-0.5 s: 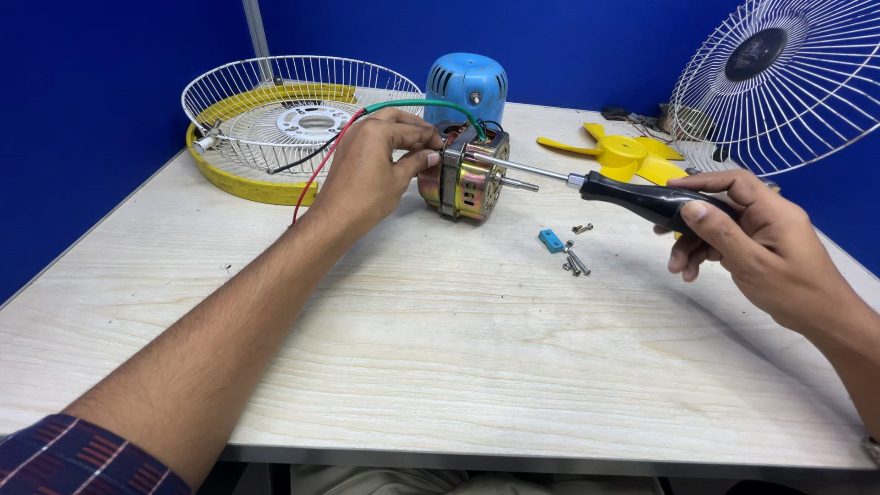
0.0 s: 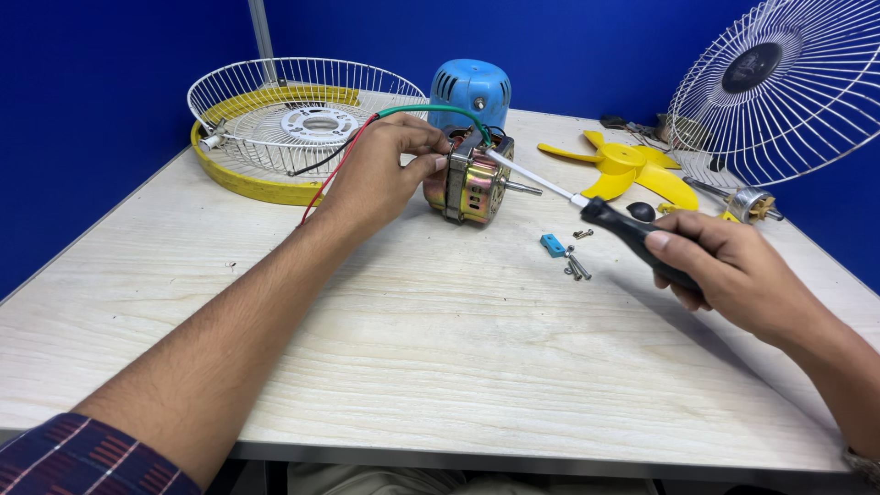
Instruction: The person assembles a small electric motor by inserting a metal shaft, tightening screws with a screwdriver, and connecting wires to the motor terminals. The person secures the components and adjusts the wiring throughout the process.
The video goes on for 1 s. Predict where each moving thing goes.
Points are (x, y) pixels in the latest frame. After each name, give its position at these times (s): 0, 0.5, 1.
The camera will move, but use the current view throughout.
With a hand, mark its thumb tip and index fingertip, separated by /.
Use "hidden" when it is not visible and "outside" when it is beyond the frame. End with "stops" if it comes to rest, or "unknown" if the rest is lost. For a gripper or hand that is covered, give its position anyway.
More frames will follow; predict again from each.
black-handled screwdriver: (615, 223) (607, 217) (665, 233)
left hand: (439, 160)/(444, 156) (448, 168)/(451, 155) (455, 168)/(456, 157)
right hand: (654, 236)/(650, 258) (623, 237)/(654, 236) (516, 183)/(518, 163)

